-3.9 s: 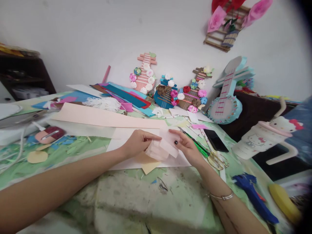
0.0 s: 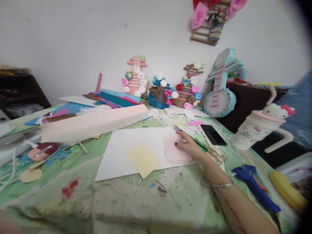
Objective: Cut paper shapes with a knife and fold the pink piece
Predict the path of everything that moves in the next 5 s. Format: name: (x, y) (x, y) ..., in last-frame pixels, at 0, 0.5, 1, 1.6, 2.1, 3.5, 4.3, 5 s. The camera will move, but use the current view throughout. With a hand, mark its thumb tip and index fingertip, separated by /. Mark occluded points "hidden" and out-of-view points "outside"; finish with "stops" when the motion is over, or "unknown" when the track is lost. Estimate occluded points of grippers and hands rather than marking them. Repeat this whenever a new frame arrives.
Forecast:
yellow paper square: (143, 160) (143, 160) (143, 160) (136, 162) (119, 152) (121, 145) stops
stack of pink tissue squares: (175, 149) (176, 148) (167, 139) stops
single pink tissue square: hidden hidden hidden hidden (173, 148) (153, 147) (152, 146) (151, 145)
right hand: (178, 144)/(175, 133) (177, 145)/(175, 134) (178, 141)/(176, 131) (175, 147)/(175, 140) (179, 141)/(178, 140) (159, 139)/(159, 138) (162, 152)/(157, 148) (160, 154)/(155, 153)

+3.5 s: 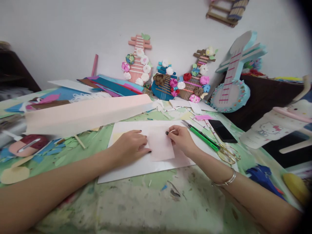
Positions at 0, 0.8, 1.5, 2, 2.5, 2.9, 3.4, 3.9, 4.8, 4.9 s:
single pink tissue square: (160, 144) (160, 142) (160, 141) (160, 146) (160, 148) (159, 150) stops
right hand: (168, 134)/(168, 134) (173, 151)/(167, 146) (170, 152)/(164, 150) (168, 154)/(165, 153) (170, 155)/(164, 157) (170, 157)/(162, 163) (167, 154)/(161, 161) (164, 155)/(160, 158) stops

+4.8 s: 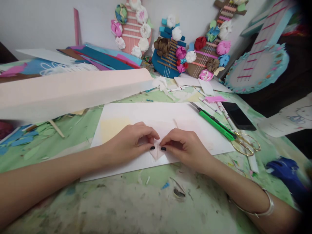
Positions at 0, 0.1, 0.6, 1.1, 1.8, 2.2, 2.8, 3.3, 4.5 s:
left hand: (151, 143)/(158, 141) (151, 143)/(158, 140) (152, 142)/(159, 139) (152, 143)/(156, 142) (152, 149)/(156, 157) (148, 163)/(157, 167) (146, 164)/(158, 168) (145, 165)/(160, 168) (146, 174)/(161, 167)
right hand: (165, 147)/(160, 148) (164, 147)/(160, 147) (163, 148)/(161, 148) (163, 147)/(160, 148) (165, 147)/(156, 152) (165, 147)/(156, 151) (165, 147)/(158, 144) (164, 148)/(159, 143) (166, 148)/(161, 142)

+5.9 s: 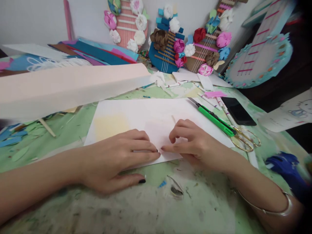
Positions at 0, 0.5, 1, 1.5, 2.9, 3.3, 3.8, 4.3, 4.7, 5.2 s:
left hand: (143, 175)/(164, 163) (149, 187)/(162, 167) (144, 147)/(146, 150) (146, 148)/(146, 143) (137, 138)/(140, 135) (144, 151)/(151, 149) (141, 140)/(147, 126) (147, 165)/(157, 151) (144, 149)/(157, 150) (142, 150)/(151, 159)
right hand: (177, 147)/(168, 154) (177, 150)/(170, 157) (167, 161)/(155, 159) (160, 168)/(154, 167) (164, 168)/(162, 171) (163, 164)/(148, 161) (171, 148)/(155, 141) (172, 142)/(164, 144) (166, 152)/(159, 143) (168, 151)/(161, 157)

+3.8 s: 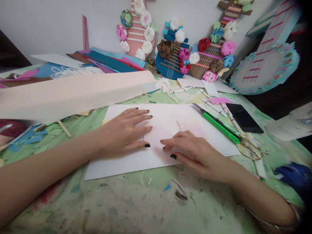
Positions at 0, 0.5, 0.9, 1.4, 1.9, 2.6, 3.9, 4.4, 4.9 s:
single pink tissue square: (158, 138) (163, 141) (161, 142) (160, 145) (159, 144) (160, 142) (157, 144) stops
left hand: (147, 143)/(153, 130) (153, 168)/(163, 155) (151, 152)/(163, 154) (149, 153)/(157, 162) (149, 153)/(155, 161) (152, 147)/(155, 153) (143, 147)/(150, 151) (145, 146)/(152, 150) (146, 145)/(152, 148)
right hand: (176, 153)/(161, 145) (177, 146)/(169, 149) (171, 156)/(165, 147) (173, 155)/(167, 160) (172, 154)/(164, 159) (169, 152)/(157, 157) (165, 153)/(164, 150) (169, 147)/(163, 147) (162, 144)/(159, 143)

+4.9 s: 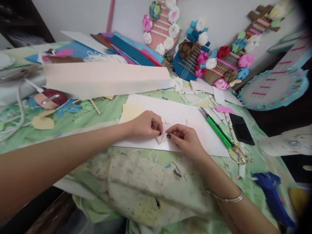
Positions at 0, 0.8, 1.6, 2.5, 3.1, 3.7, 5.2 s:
left hand: (158, 132)/(162, 136) (159, 132)/(163, 136) (160, 134)/(162, 134) (158, 134)/(160, 134) (158, 133)/(160, 134) (160, 136)/(161, 142) (154, 162)/(163, 146)
right hand: (169, 135)/(167, 134) (172, 137)/(169, 135) (170, 138)/(167, 134) (168, 137)/(166, 137) (168, 137)/(165, 137) (169, 137)/(161, 138) (168, 137)/(164, 135)

